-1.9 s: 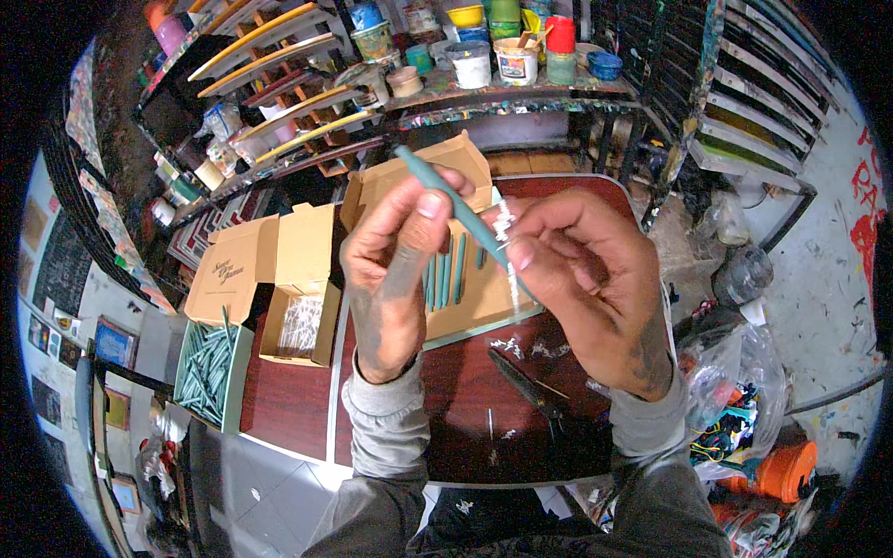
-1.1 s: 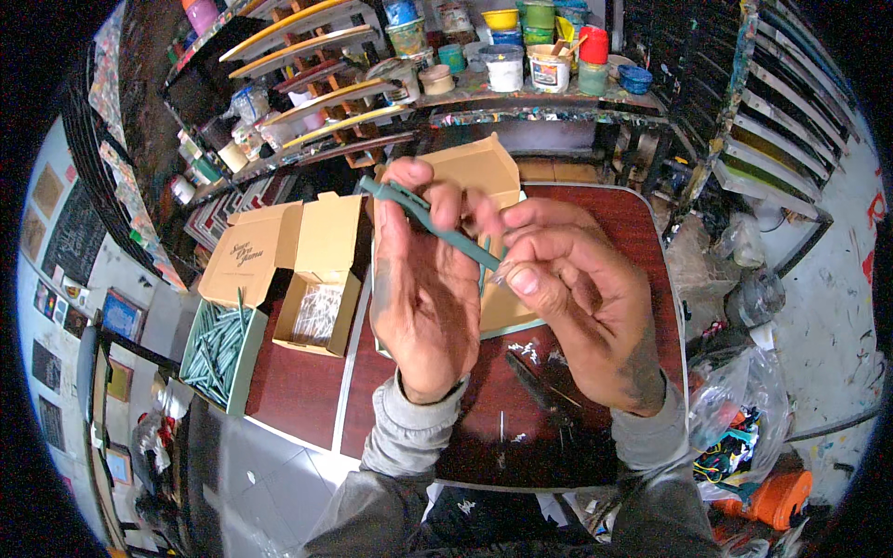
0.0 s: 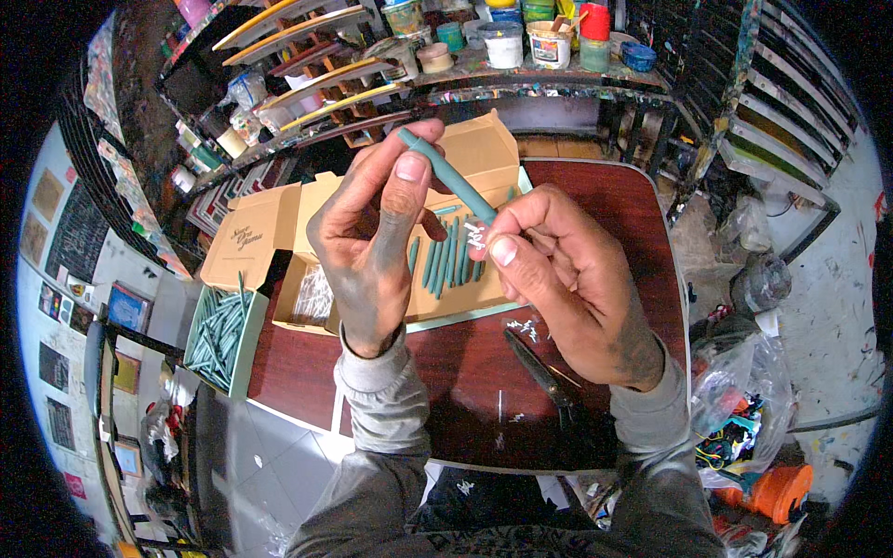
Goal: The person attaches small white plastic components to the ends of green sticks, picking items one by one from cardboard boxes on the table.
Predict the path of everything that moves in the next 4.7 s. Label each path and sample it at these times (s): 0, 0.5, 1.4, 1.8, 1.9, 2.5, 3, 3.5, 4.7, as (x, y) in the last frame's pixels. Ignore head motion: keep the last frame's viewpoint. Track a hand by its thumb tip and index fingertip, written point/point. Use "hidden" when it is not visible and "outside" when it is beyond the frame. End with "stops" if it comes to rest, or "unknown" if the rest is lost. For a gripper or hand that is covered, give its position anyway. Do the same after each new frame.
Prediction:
green pen: (474, 204) (496, 215) (501, 227) (500, 228) (503, 228) (499, 229) (494, 229) (500, 231) (502, 238)
clear transfer sticker with white lettering: (481, 240) (505, 231) (504, 243) (503, 245) (506, 244) (505, 239) (500, 241) (500, 249) (500, 252)
left hand: (409, 160)/(426, 131) (449, 184)/(465, 161) (449, 191)/(460, 174) (453, 216)/(454, 170) (461, 218)/(456, 171) (461, 211)/(455, 180) (452, 211)/(451, 175) (448, 206)/(454, 179) (463, 216)/(451, 179)
right hand: (505, 244)/(499, 243) (524, 235)/(527, 236) (517, 255)/(531, 244) (520, 253)/(526, 250) (519, 256)/(531, 249) (521, 258)/(527, 246) (523, 258)/(532, 246) (519, 266)/(529, 254) (517, 272)/(532, 260)

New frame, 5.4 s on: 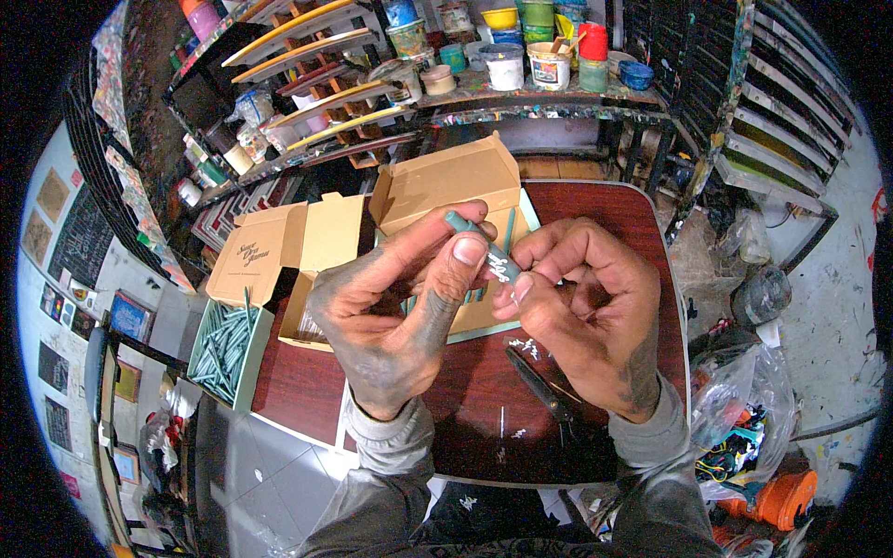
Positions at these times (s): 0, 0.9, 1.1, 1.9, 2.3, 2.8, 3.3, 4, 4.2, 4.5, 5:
green pen: (505, 261) (507, 263) (506, 263) (511, 266) (513, 262) (509, 261) (502, 258) (484, 270) (490, 266) (485, 256) (463, 255)
clear transfer sticker with white lettering: (502, 273) (503, 275) (502, 275) (513, 281) (519, 286) (526, 316) (519, 312) (491, 287) (499, 287) (491, 265) (471, 264)
left hand: (471, 247)/(455, 207) (472, 249)/(456, 206) (473, 248)/(457, 206) (505, 282)/(463, 196) (504, 257)/(475, 201) (499, 249)/(471, 190) (479, 247)/(461, 192) (484, 245)/(446, 196) (483, 249)/(450, 192) (457, 231)/(436, 189) (438, 220)/(421, 185)
right hand: (513, 295)/(527, 272) (511, 302)/(536, 286) (510, 299)/(535, 284) (530, 297)/(554, 286) (527, 297)/(550, 288) (528, 292)/(543, 278) (521, 292)/(538, 279) (508, 296)/(523, 285) (510, 296)/(518, 276) (499, 291)/(507, 267) (495, 292)/(493, 280)

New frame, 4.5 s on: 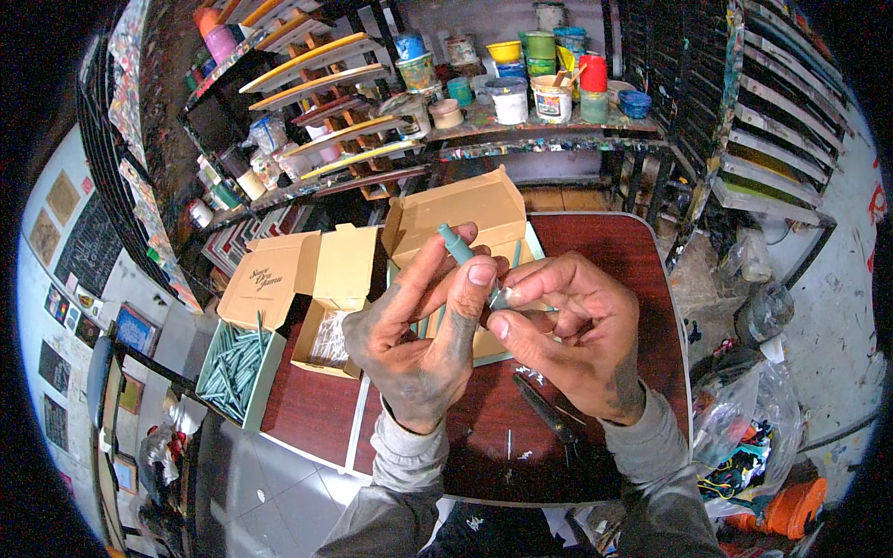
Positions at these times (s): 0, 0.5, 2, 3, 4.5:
green pen: (491, 289) (472, 288) (435, 282) (428, 284) (434, 253)
clear transfer sticker with white lettering: (497, 297) (479, 296) (457, 308) (451, 310) (463, 297)
left hand: (467, 267)/(448, 229) (451, 258)/(434, 225) (395, 241)/(393, 213) (391, 243)/(383, 210) (448, 261)/(454, 250)
right hand: (504, 320)/(511, 298) (500, 320)/(498, 310) (487, 329)/(492, 336) (482, 335)/(485, 342) (493, 329)/(488, 333)

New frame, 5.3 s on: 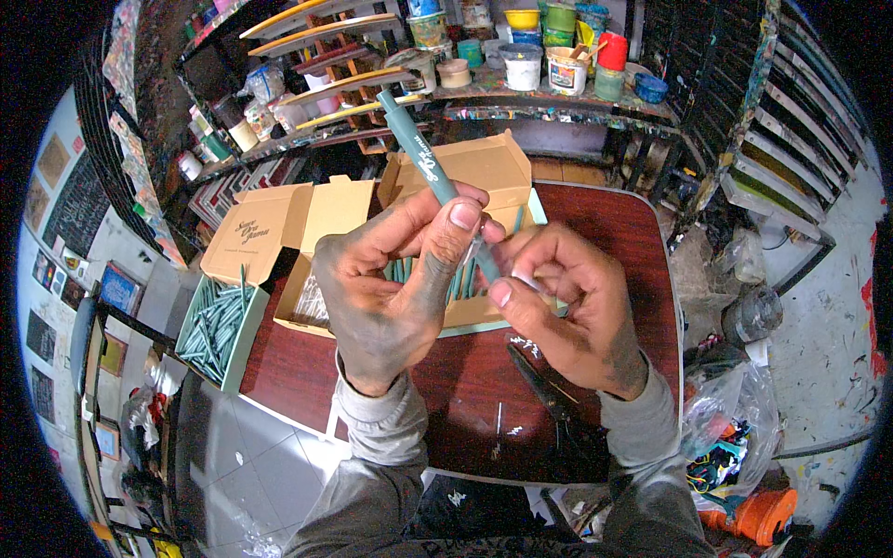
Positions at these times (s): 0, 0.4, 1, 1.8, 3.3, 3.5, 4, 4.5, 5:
green pen: (449, 202) (489, 205) (473, 204) (456, 201) (429, 194) (424, 194) (413, 194) (414, 193) (420, 194)
clear transfer sticker with white lettering: (473, 250) (511, 257) (510, 243) (504, 244) (477, 236) (473, 238) (465, 239) stops
left hand: (469, 204)/(473, 193) (502, 220)/(488, 188) (492, 204)/(490, 191) (485, 203)/(481, 183) (451, 193)/(450, 174) (446, 195)/(447, 178) (432, 197)/(435, 172) (432, 194)/(433, 173) (440, 197)/(442, 178)
right hand: (509, 289)/(513, 268) (513, 299)/(546, 209) (518, 270)/(526, 241) (514, 266)/(523, 254) (498, 279)/(519, 267) (500, 276)/(519, 267) (497, 274)/(515, 267) (495, 273)/(513, 268) (516, 258)/(507, 251)

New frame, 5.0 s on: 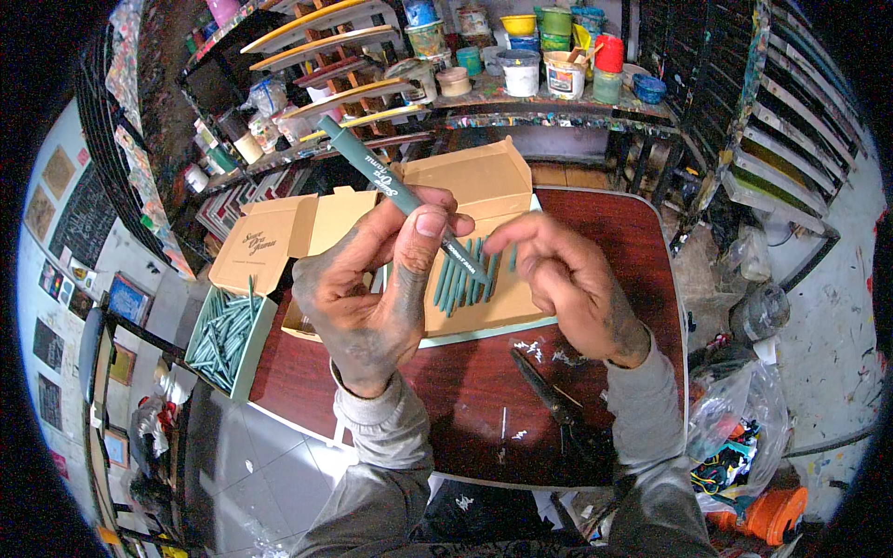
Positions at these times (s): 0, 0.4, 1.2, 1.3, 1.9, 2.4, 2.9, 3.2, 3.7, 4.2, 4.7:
green pen: (413, 206) (427, 196) (481, 144) (479, 144) (471, 148) (599, 212) (639, 218) (603, 271) (567, 509) outside outside
clear transfer sticker with white lettering: (458, 254) (459, 249) (487, 163) (485, 164) (475, 161) (598, 216) (636, 224) (601, 277) (558, 514) outside outside
left hand: (432, 209)/(434, 190) (449, 209)/(442, 177) (532, 239)/(523, 195) (528, 237)/(523, 197) (520, 234)/(522, 227) (583, 301)/(580, 277) (594, 305)/(597, 270) (568, 374)/(579, 335) (500, 546)/(502, 526) outside (248, 553)/(271, 529)
right hand: (511, 265)/(503, 258) (482, 296)/(481, 293) (514, 265)/(510, 245) (512, 265)/(509, 247) (548, 277)/(557, 267) (588, 233)/(585, 258) (624, 224)/(613, 229) (598, 294)/(577, 302) (563, 537)/(565, 478) outside outside

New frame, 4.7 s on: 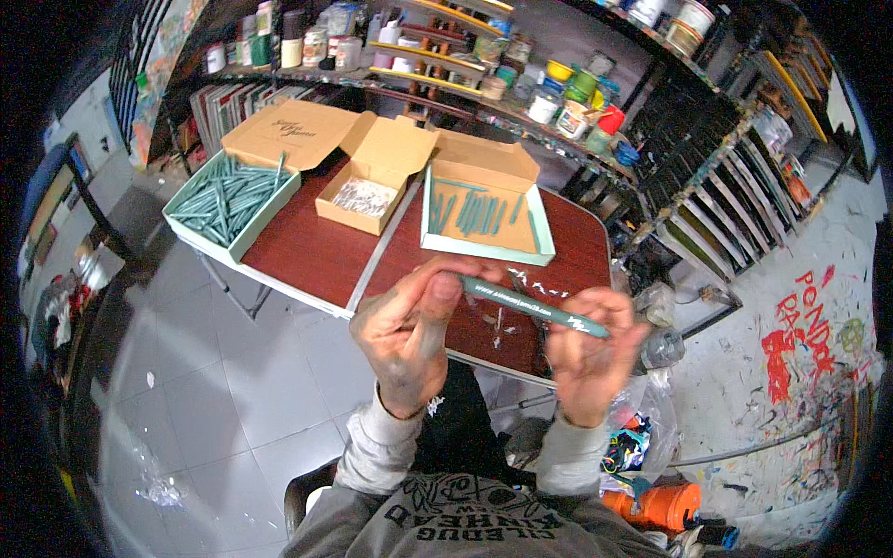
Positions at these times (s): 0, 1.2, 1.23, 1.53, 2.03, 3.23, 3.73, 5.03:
green pen: (527, 306) (436, 276) (437, 275) (440, 272) (450, 263) (448, 274) (449, 284) (409, 262)
clear transfer sticker with white lettering: (527, 306) hidden hidden hidden hidden (443, 263) (438, 262) (423, 284)
left hand: (455, 284)/(472, 266) (428, 269)/(433, 249) (428, 271)/(432, 250) (429, 268)/(438, 252) (442, 254)/(446, 235) (429, 236)/(439, 232) (414, 228)/(440, 230) (349, 190)/(385, 192)
right hand: (632, 312)/(611, 293) (453, 290)/(448, 272) (452, 291)/(448, 273) (453, 286)/(450, 273) (463, 270)/(471, 253) (458, 275)/(458, 253) (452, 279)/(445, 251) (447, 318)/(447, 309)

